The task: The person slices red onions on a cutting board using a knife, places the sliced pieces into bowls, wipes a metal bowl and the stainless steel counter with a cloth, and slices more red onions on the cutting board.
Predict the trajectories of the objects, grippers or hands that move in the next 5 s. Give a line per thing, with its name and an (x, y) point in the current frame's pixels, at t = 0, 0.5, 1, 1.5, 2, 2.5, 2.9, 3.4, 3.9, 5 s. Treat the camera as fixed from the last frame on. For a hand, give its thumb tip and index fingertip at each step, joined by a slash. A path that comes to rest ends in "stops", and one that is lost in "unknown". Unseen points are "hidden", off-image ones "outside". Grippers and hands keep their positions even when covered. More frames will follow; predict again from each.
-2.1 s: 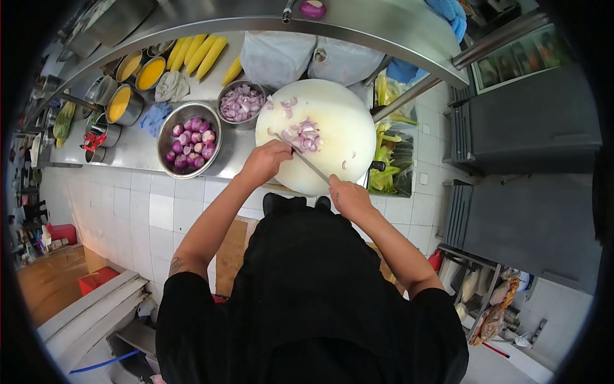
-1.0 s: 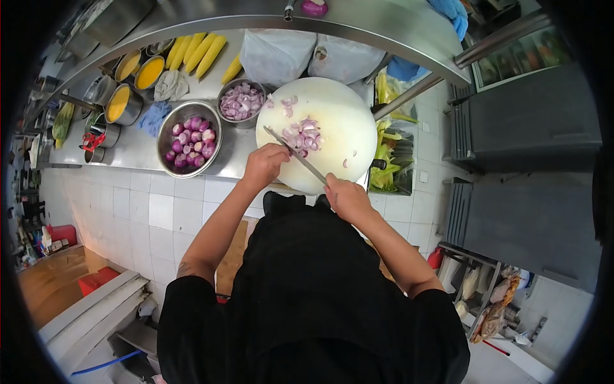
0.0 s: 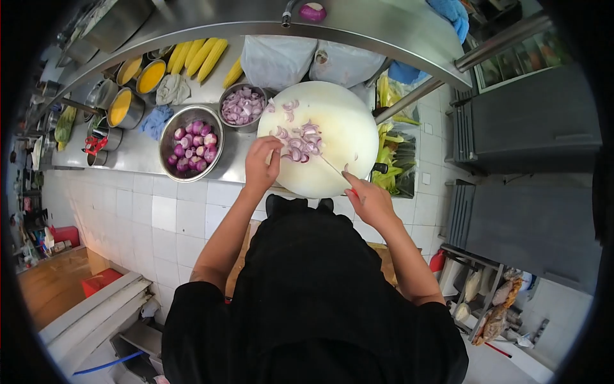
red-handled knife: (334, 168) (361, 177) (401, 180) (399, 181) (384, 174) (375, 175) (376, 180) (365, 169) (347, 142) (341, 141)
pile of chopped red onion: (300, 143) (303, 139) (303, 134) (299, 132) (307, 124) (294, 127) (239, 98) hidden hidden hidden
steel pot of chopped onions: (243, 107) (243, 107) (243, 107) (243, 107) (243, 107) (243, 107) (243, 107) (243, 107) (243, 107) (210, 70)
left hand: (282, 154)/(288, 150) (303, 146)/(301, 124) (331, 166)/(334, 137) (308, 160)/(315, 151) (318, 135)/(320, 115) (301, 144)/(305, 137) (242, 97)/(243, 91) (289, 116)/(290, 110) (244, 100)/(243, 96) (186, 75)/(187, 83)
right hand: (347, 191)/(345, 178) (380, 210)/(376, 193) (400, 218)/(407, 198) (398, 220)/(405, 201) (388, 215)/(394, 196) (379, 215)/(384, 197) (379, 219)/(385, 202) (371, 203)/(375, 186) (359, 176)/(360, 159) (167, 147)/(159, 136)

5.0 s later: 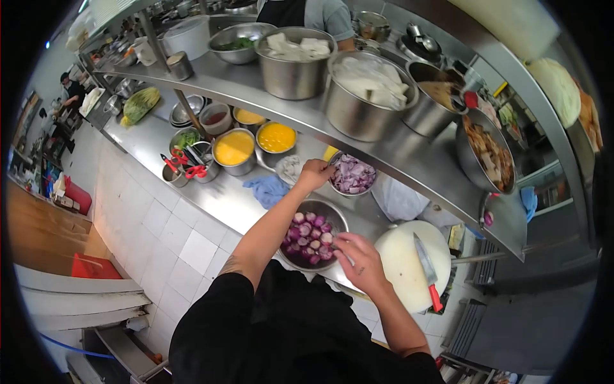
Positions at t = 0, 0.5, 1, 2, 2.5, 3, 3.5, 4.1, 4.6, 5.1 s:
steel pot of chopped onions: (352, 175) (191, 154) (209, 63) (235, 50) stops
steel bowl of green vegetables: (240, 42) (232, 39) (232, 8) hidden hidden hidden hidden hidden hidden hidden
large steel bowl of peeled onions: (312, 235) (312, 235) (312, 235) (312, 235) (313, 235) (333, 230) stops
left hand: (333, 170)/(325, 174) (175, 136)/(167, 150) (188, 59)/(187, 71) (190, 62)/(204, 60) (287, 246)/(285, 240) (295, 210)/(286, 209) (270, 225)/(269, 209) (133, 198)/(136, 197) (107, 147)/(107, 149) (109, 108)/(108, 105)
right hand: (338, 254)/(337, 242) (229, 63)/(230, 55) (243, 9)/outside (261, 127)/(265, 118) (367, 300)/(366, 300) (348, 314)/(349, 317) (259, 274)/(262, 274) (189, 111)/(208, 98) (208, 112)/(223, 109) (139, 211)/(142, 208)

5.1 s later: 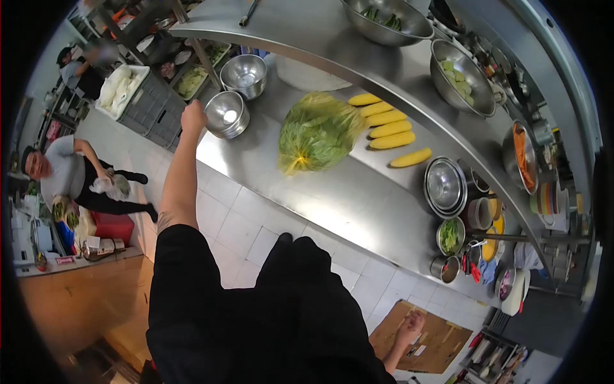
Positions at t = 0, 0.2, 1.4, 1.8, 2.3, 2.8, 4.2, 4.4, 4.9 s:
large steel bowl of peeled onions: (506, 284) (506, 284) (506, 284) (506, 284) (506, 284) (506, 284) (488, 288) stops
small steel bowl: (225, 113) (224, 112) (445, 296) (477, 293) (490, 295) (494, 276) (509, 266) stops
blue cloth: hidden hidden (486, 264) (486, 311) (494, 294) (485, 290) (488, 278) stops
left hand: (203, 114)/(198, 108) (204, 113)/(198, 110) (430, 293)/(431, 280) (469, 291)/(469, 287) (482, 295)/(483, 292) (486, 275)/(488, 274) (481, 303)/(480, 293) stops
right hand: (413, 317)/(415, 314) (380, 320)/(380, 318) (479, 261)/(483, 260) (483, 305)/(485, 305) (490, 293)/(493, 291) (477, 295)/(478, 287) (506, 271)/(504, 268) (510, 281)/(507, 277) (518, 302)/(521, 299)

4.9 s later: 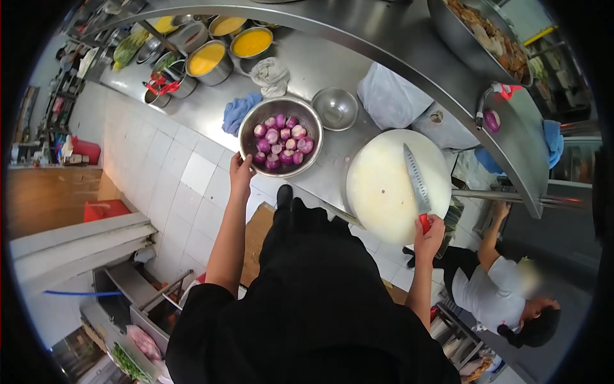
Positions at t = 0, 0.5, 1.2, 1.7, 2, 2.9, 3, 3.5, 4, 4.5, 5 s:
red-handled knife: (419, 192) (419, 212) (406, 210) (413, 224) (393, 222) (388, 240) (388, 239) (382, 223) (384, 230) (382, 226) (386, 235)
peeled red onion: hidden hidden (342, 164) (364, 191) (375, 195) stops
left hand: (249, 154)/(244, 149) (271, 118)/(272, 109) (331, 157)/(347, 152) (364, 192)/(367, 181) (375, 199)/(377, 190) (374, 195)/(373, 188) (373, 195)/(373, 188) (374, 194)/(373, 188) (374, 194)/(375, 187) (376, 195)/(379, 189) (374, 195)/(373, 188)
right hand: (420, 220)/(431, 216) (409, 231)/(413, 227) (401, 237)/(403, 228) (402, 253)/(405, 243) (396, 249)/(400, 246) (393, 271)/(399, 268) (393, 271)/(399, 268) (386, 254)/(391, 251) (388, 257)/(392, 252) (389, 256)/(393, 248) (391, 263)/(397, 255)

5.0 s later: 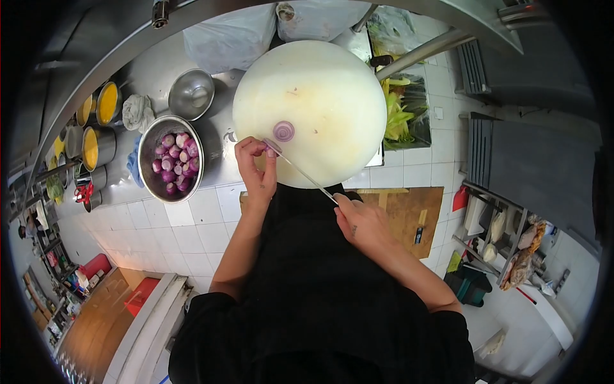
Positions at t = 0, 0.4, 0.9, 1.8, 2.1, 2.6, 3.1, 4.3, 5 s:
right hand: (339, 211)/(340, 198) (341, 214)/(343, 201) (343, 215)/(344, 207) (332, 200)/(335, 192) (331, 202)/(336, 197) (332, 208)/(339, 206) (334, 212)/(341, 210) (330, 208)/(336, 204) (332, 202)/(337, 198)

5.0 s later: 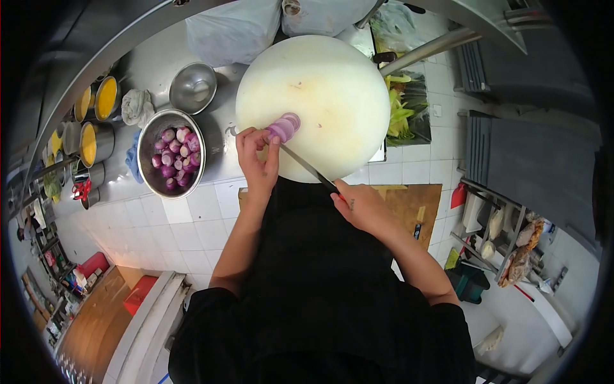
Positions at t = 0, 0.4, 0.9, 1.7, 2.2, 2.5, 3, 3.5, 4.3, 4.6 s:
red-handled knife: (315, 173) (364, 182) (371, 170) (357, 158) (348, 152) (346, 125) (350, 124) (351, 123) (319, 147) (313, 151)
peeled red onion: (278, 132) (280, 131) (281, 132) (198, 90) stops
peeled red onion: hidden hidden hidden hidden hidden hidden (169, 145) (182, 142) (269, 150) (263, 147)
left hand: (277, 138)/(269, 133) (269, 138)/(265, 115) (273, 145)/(293, 122) (204, 94)/(199, 81) (155, 106)/(150, 97) (145, 170)/(142, 162) (173, 151)/(172, 139) (183, 148)/(183, 130) (276, 150)/(263, 141) (264, 146)/(253, 141)
right hand: (336, 196)/(341, 192) (382, 213)/(388, 211) (382, 206)/(390, 210) (370, 193)/(380, 197) (362, 186)/(368, 184) (358, 157)/(361, 148) (358, 153)/(364, 154) (358, 154)/(363, 152) (341, 179)/(344, 171) (338, 181)/(341, 176)

